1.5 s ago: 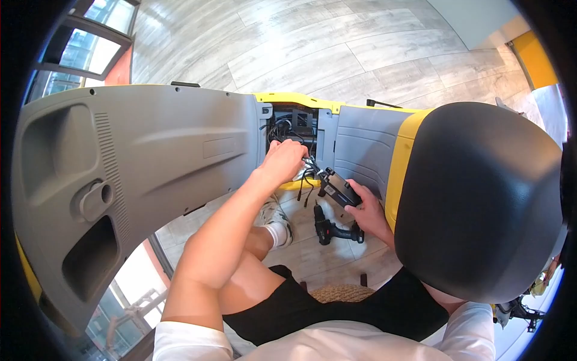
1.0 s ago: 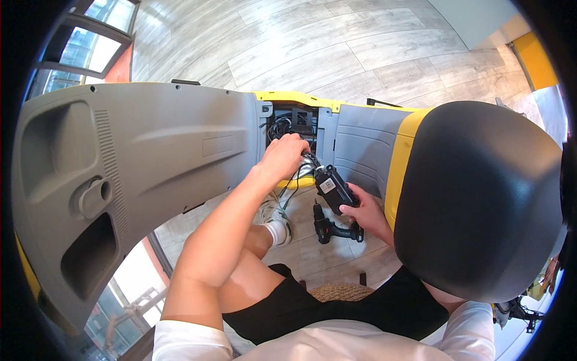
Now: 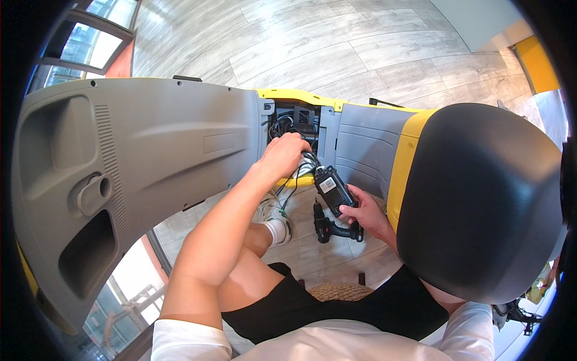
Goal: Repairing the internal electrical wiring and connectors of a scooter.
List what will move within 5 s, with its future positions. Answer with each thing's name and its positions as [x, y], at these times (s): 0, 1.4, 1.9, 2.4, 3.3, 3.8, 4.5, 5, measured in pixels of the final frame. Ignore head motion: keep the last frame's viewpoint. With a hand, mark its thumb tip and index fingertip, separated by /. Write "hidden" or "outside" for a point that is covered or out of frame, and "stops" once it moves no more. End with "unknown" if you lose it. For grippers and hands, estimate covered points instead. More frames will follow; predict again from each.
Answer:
black controller box with white label: [334, 190] [335, 191] [338, 187] [342, 184] [340, 184] [333, 200] [344, 199] [343, 198]
bundle of black wires with connectors: [307, 159] [306, 159] [308, 160] [309, 162] [309, 165] [304, 155] [308, 164] [298, 147]
left hand: [297, 156]/[307, 152] [296, 154]/[305, 153] [299, 158]/[304, 154] [299, 161]/[303, 156] [300, 166]/[297, 160] [287, 153]/[296, 131] [316, 191]/[304, 174] [283, 138]/[277, 127]
right hand: [339, 208]/[338, 187] [339, 210]/[341, 187] [345, 209]/[350, 181] [359, 202]/[352, 177] [366, 204]/[348, 179] [339, 218]/[339, 202] [346, 220]/[349, 201] [346, 216]/[352, 195]

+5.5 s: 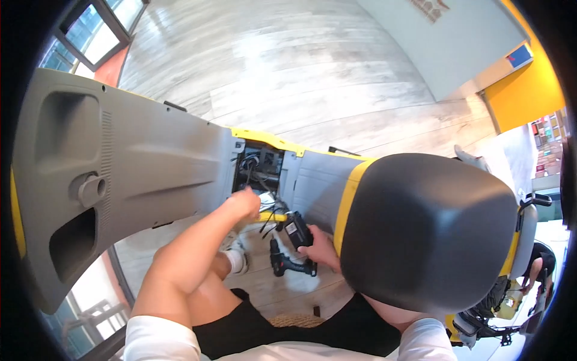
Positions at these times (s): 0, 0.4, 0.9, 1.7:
left hand: [255, 220]/[251, 205] [275, 228]/[271, 196] [278, 234]/[283, 213] [276, 237]/[281, 209]
right hand: [299, 250]/[306, 229] [294, 247]/[301, 225] [294, 247]/[300, 225] [284, 246]/[290, 227]

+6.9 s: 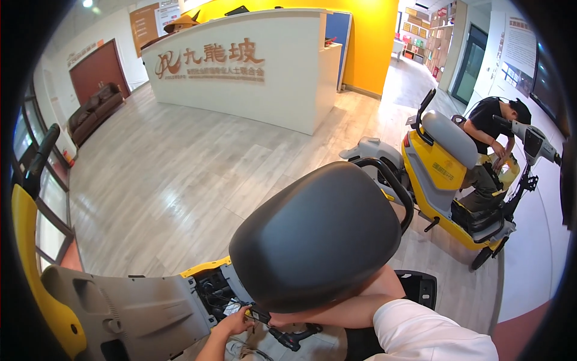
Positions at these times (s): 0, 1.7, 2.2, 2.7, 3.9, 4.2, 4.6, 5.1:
bundle of black wires with connectors: [236, 305] [236, 306] [236, 305] [238, 305] [229, 298] [231, 297] [229, 298] [231, 292]
left hand: [254, 325]/[247, 307] [251, 325]/[245, 309] [251, 326]/[243, 308] [255, 325]/[248, 306] [232, 305]/[228, 297] [234, 310]/[234, 295] [234, 308]/[229, 300] [233, 301]/[230, 288]

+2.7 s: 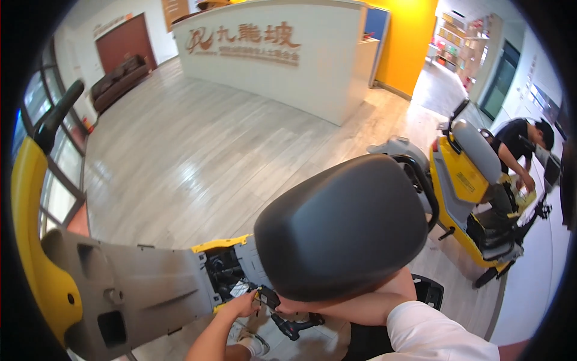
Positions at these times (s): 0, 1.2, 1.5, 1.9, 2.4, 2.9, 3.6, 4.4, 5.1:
bundle of black wires with connectors: [246, 286] [238, 278] [241, 278] [238, 278] [242, 272] [241, 276] [241, 279] [239, 280] [237, 287]
left hand: [260, 309]/[256, 289] [241, 286]/[238, 278] [242, 291]/[244, 276] [242, 289]/[238, 281] [243, 282]/[242, 268] [242, 282]/[240, 275] [240, 283]/[238, 279] [240, 282]/[237, 275] [237, 287]/[236, 280]

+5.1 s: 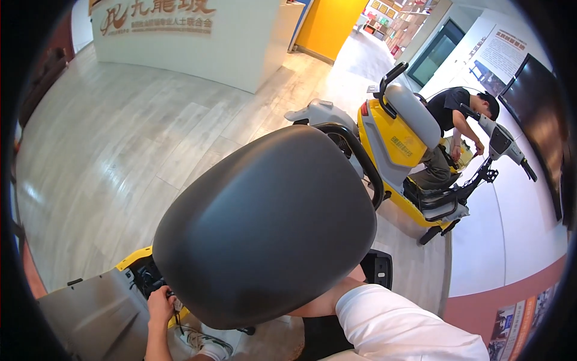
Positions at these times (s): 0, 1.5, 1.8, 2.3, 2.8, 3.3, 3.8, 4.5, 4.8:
black controller box with white label: hidden [201, 304] [210, 296] [208, 298] [202, 297] [205, 295] [210, 296] [209, 296] [201, 292]
bundle of black wires with connectors: [173, 299] [175, 295] [176, 291] [174, 290] [172, 287] [172, 286] [175, 289] [176, 290] [165, 280]
left hand: [173, 299]/[169, 290] [176, 295]/[171, 288] [174, 294]/[171, 288] [175, 301]/[164, 285] [172, 299]/[159, 287] [168, 294]/[160, 286] [171, 304]/[161, 289] [175, 300]/[165, 291] [175, 298]/[155, 281]

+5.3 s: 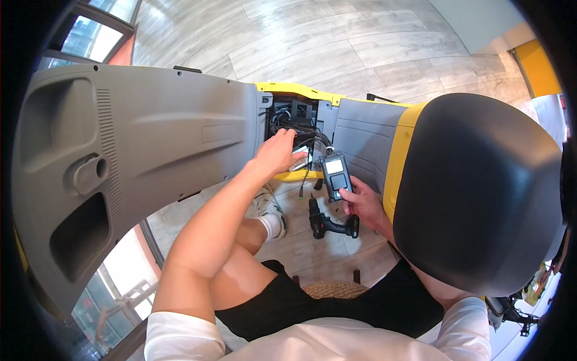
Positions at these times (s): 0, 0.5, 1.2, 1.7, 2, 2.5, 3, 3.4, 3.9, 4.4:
black controller box with white label: [336, 176] [336, 177] [333, 184] [334, 190] [334, 190] [331, 191] [331, 183] [332, 191] stops
bundle of black wires with connectors: [307, 135] [307, 137] [300, 149] [297, 154] [294, 148] [291, 148] [289, 145] [290, 149] stops
left hand: [304, 154]/[292, 137] [308, 154]/[299, 143] [299, 163]/[282, 158] [287, 170]/[284, 162] [280, 139]/[280, 130] [279, 135]/[279, 112] [274, 126]/[273, 119] [276, 135]/[276, 127] [291, 124]/[277, 106] [284, 120]/[277, 118]
right hand: [339, 190]/[336, 184] [340, 190]/[336, 185] [338, 195]/[336, 181] [339, 208]/[343, 178] [339, 210]/[343, 180] [334, 209]/[339, 180] [332, 205]/[336, 173] [337, 209]/[341, 181] [334, 208]/[342, 180] [331, 206]/[336, 178]

